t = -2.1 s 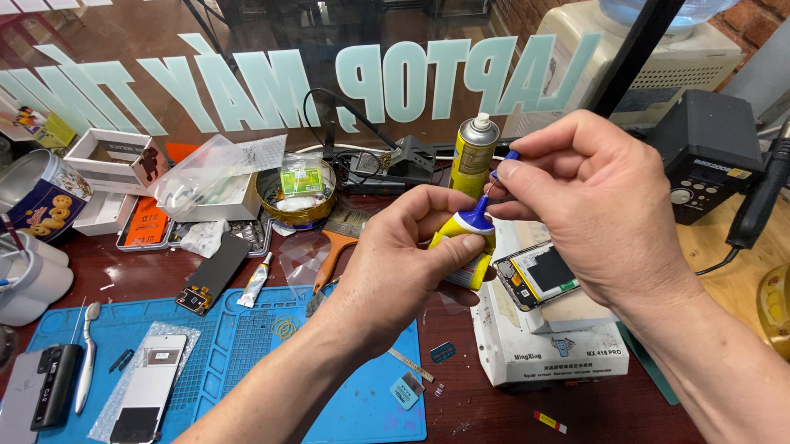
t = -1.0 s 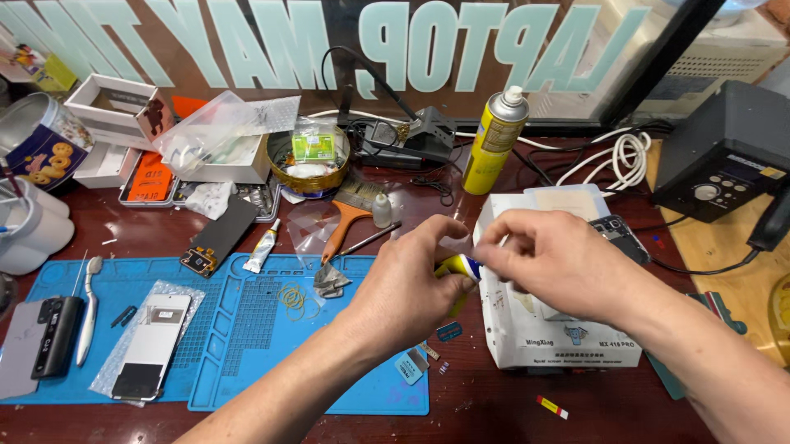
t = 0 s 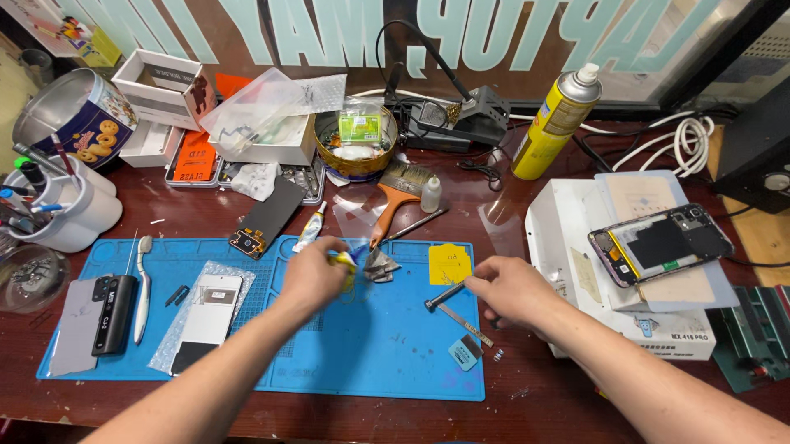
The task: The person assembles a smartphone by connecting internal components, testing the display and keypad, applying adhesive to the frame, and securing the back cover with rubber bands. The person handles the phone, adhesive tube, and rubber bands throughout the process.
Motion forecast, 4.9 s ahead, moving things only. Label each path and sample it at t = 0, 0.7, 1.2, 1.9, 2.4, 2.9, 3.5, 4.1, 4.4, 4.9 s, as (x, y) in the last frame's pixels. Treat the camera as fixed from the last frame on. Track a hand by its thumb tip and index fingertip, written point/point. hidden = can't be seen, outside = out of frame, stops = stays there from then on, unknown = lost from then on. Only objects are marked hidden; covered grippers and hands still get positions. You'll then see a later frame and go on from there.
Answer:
yellow adhesive tube: (344, 261) (283, 256) stops
blue adhesive cap: (359, 253) (302, 258) stops
rose-gold phone back cover: (79, 326) (79, 326) (79, 326) (79, 326) (80, 314) (153, 197) (585, 230) (701, 247) (696, 247) (687, 245)
left hand: (348, 265)/(345, 248) (391, 263)/(380, 277) (359, 259)/(352, 270) (225, 286)/(183, 278) (103, 323)/(62, 337) (153, 205)/(156, 202) (563, 279)/(561, 204) (694, 298)/(683, 234) (691, 295)/(680, 230) (680, 295)/(661, 234)
right hand: (465, 283)/(474, 276) (471, 348)/(468, 347) (453, 294)/(443, 294) (393, 283)/(387, 285) (356, 264)/(352, 265) (344, 224)/(340, 224) (643, 207)/(625, 186) (737, 233)/(729, 220) (727, 242)/(724, 224) (720, 240)/(717, 224)

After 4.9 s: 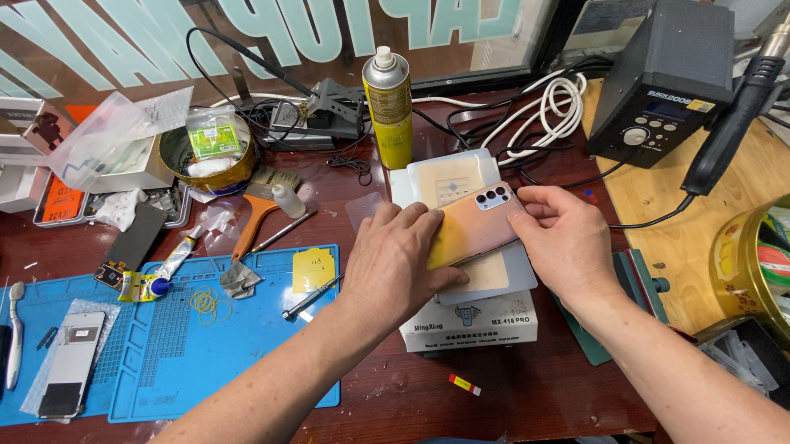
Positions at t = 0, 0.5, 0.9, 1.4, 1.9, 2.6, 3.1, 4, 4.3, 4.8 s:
rose-gold phone back cover: (467, 227) (467, 228) (471, 221) (465, 228) (466, 235) (470, 268) (199, 253) (18, 251) (46, 260) outside
smartphone body: hidden hidden (473, 222) (469, 227) (464, 225) (443, 217) (356, 193) (277, 175) (281, 186) (268, 189)
left hand: (458, 281)/(439, 220) (456, 277)/(439, 222) (453, 274)/(443, 204) (446, 227)/(432, 208) (485, 146)/(492, 151) (393, 102)/(421, 132) (151, 147)/(222, 144) (48, 223)/(128, 233) (88, 257)/(144, 243) (60, 252)/(125, 244)
right hand: (512, 214)/(516, 196) (511, 207)/(515, 199) (514, 195)/(516, 195) (515, 202)/(513, 197) (515, 148)/(501, 140) (456, 115)/(436, 111) (257, 104)/(259, 111) (112, 105)/(124, 112) (135, 121)/(148, 125) (94, 117)/(108, 125)

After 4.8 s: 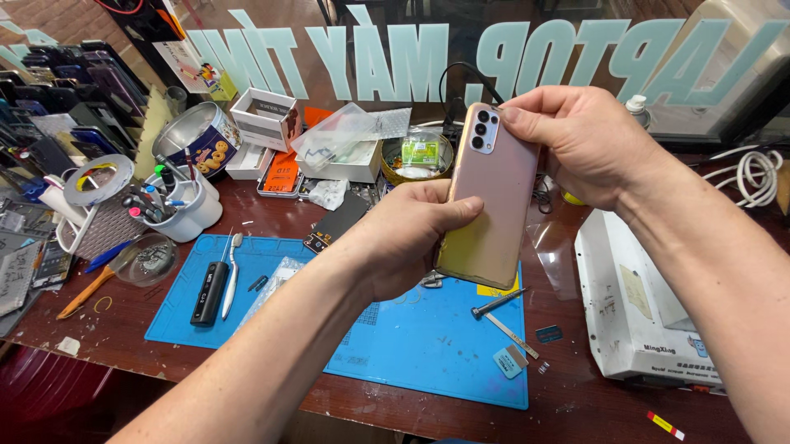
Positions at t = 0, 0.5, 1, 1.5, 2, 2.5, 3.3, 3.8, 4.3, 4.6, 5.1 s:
rose-gold phone back cover: (489, 197) (450, 222) (336, 229) (176, 210) (140, 217) (186, 200) (237, 216) (237, 199) (232, 222) (245, 226) (241, 219)
smartphone body: (489, 197) (450, 222) (336, 229) (176, 210) (140, 217) (186, 200) (237, 216) (237, 199) (232, 222) (245, 226) (241, 219)
yellow rubber band: hidden hidden hidden hidden hidden hidden (409, 275) (345, 180) (386, 252) (317, 171) (252, 157)
left hand: (478, 197)/(497, 204) (450, 208)/(457, 202) (320, 190)/(335, 189) (157, 172)/(172, 166) (107, 169)/(125, 169) (177, 189)/(199, 182) (230, 183)/(264, 191) (229, 155)/(272, 172) (234, 184)/(271, 198) (245, 190)/(285, 191) (230, 151)/(275, 174)
right hand: (510, 110)/(495, 118) (472, 179)/(462, 185) (365, 236)/(369, 238) (195, 212)/(205, 216) (149, 223)/(160, 234) (209, 212)/(213, 224) (407, 269)/(416, 271) (356, 177)/(361, 182) (389, 246)/(393, 248) (325, 160)/(330, 163) (248, 155)/(254, 155)

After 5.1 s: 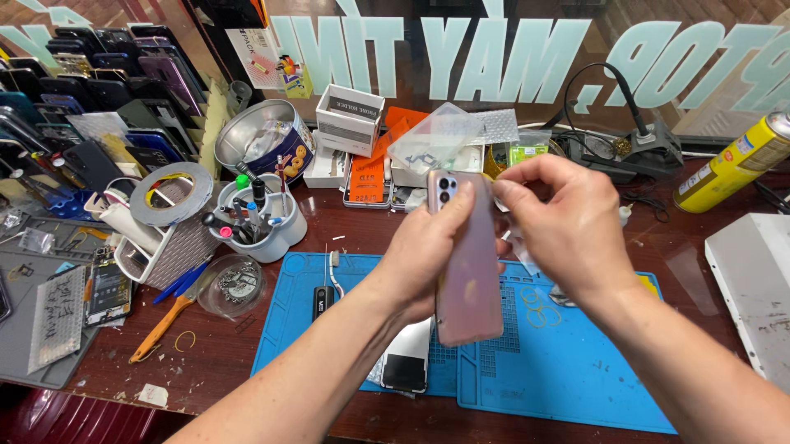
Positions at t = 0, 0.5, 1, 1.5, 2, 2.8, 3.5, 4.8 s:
rose-gold phone back cover: (467, 259) (392, 176) (421, 251) (427, 244) (450, 248) (415, 195) (395, 254) (394, 261)
smartphone body: (467, 259) (392, 176) (421, 251) (427, 244) (450, 248) (415, 195) (395, 254) (394, 261)
yellow rubber band: (490, 187) (393, 189) (422, 253) (429, 247) (456, 249) (416, 199) (397, 256) (396, 263)
yellow rubber band: hidden hidden hidden hidden (513, 223) (423, 221) (392, 247) (391, 253)
left hand: (468, 180)/(496, 204) (340, 115)/(391, 125) (403, 196)/(422, 191) (401, 201)/(419, 197) (443, 199)/(457, 196) (396, 159)/(413, 150) (378, 209)/(400, 202) (389, 217)/(392, 203)
right hand: (498, 186)/(497, 185) (425, 279)/(415, 252) (492, 270)/(482, 272) (526, 296)/(532, 293) (528, 215)/(523, 208) (470, 274)/(467, 263) (509, 264)/(511, 255) (447, 194)/(449, 195)

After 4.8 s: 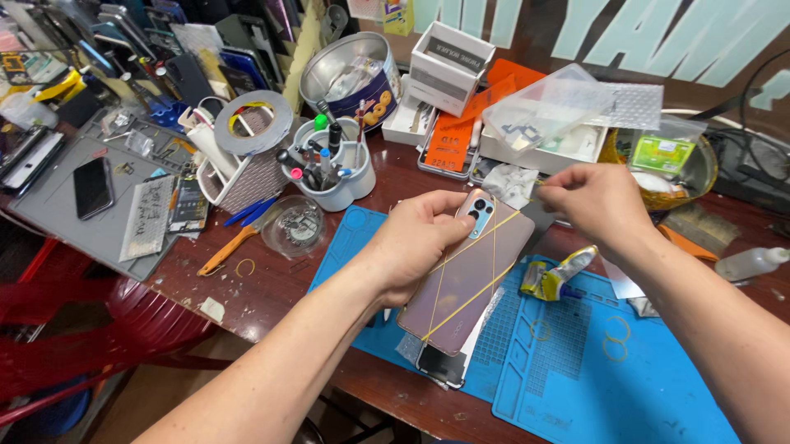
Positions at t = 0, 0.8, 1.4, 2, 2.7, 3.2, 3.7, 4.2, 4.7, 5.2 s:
rose-gold phone back cover: (468, 271) (466, 120) (439, 185) (470, 200) hidden hidden hidden hidden hidden hidden
smartphone body: (468, 271) (466, 120) (439, 185) (470, 200) (426, 219) (431, 230) (436, 231) (467, 187) (454, 174) (422, 179)
yellow rubber band: (470, 274) (469, 124) (441, 186) (471, 202) (428, 282) (422, 320) (423, 324) (436, 270) (425, 246) (398, 252)
yellow rubber band: (467, 261) (459, 123) (436, 181) (463, 196) (512, 257) (498, 318) (497, 329) (504, 285) (492, 258) (469, 250)
yellow rubber band: (535, 197) (476, 199) (435, 203) (460, 219) (514, 264) (495, 325) (495, 336) (502, 292) (488, 264) (464, 257)
left hand: (476, 222)/(481, 202) (410, 65)/(440, 62) (365, 95)/(399, 98) (368, 109)/(398, 121) (322, 75)/(417, 108) (334, 62)/(416, 109) (346, 49)/(430, 100) (424, 156)/(450, 144) (422, 247)/(448, 225) (398, 259)/(417, 219)
right hand: (545, 197)/(547, 199) (530, 316)/(524, 280) (496, 284)/(502, 219) (540, 257)/(527, 201) (497, 272)/(515, 179) (480, 274)/(466, 170) (482, 279)/(481, 165) (517, 233)/(494, 174) (496, 204)/(470, 164) (475, 197)/(443, 199)

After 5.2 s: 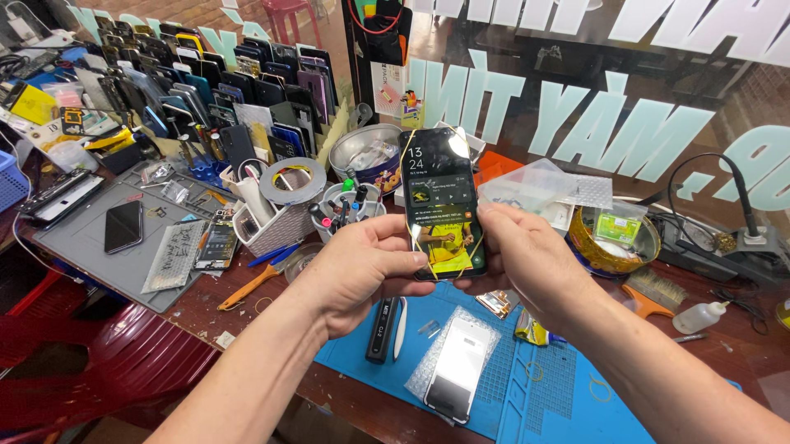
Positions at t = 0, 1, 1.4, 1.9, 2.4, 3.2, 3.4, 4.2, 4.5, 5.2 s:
smartphone body: (443, 205) (509, 225) (515, 231) (523, 224) (517, 228) (525, 220) (527, 224) (530, 230) (536, 229) (528, 225)
yellow rubber band: (422, 257) (472, 272) (477, 281) (487, 272) (482, 276) (488, 270) (488, 276) (490, 283) (494, 282) (493, 274)
yellow rubber band: (474, 257) (532, 283) (529, 297) (536, 292) (535, 296) (554, 283) (547, 296) (546, 304) (551, 303) (561, 281)
yellow rubber band: (470, 261) (527, 287) (524, 301) (531, 296) (532, 300) (533, 304) (542, 300) (542, 308) (546, 307) (557, 284)
left hand: (425, 257)/(437, 234) (472, 205)/(507, 204) (486, 209)/(518, 208) (490, 203)/(526, 203) (466, 163)/(550, 188) (487, 158)/(562, 189) (491, 161)/(568, 189) (506, 166)/(573, 188) (506, 168)/(577, 191) (494, 169)/(565, 192)
right hand: (480, 217)/(455, 224) (582, 221)/(581, 189) (537, 253)/(532, 206) (558, 269)/(566, 217) (555, 272)/(555, 217) (532, 326)/(533, 273) (585, 267)/(586, 240) (555, 259)/(555, 220) (580, 263)/(580, 239) (537, 322)/(536, 281)

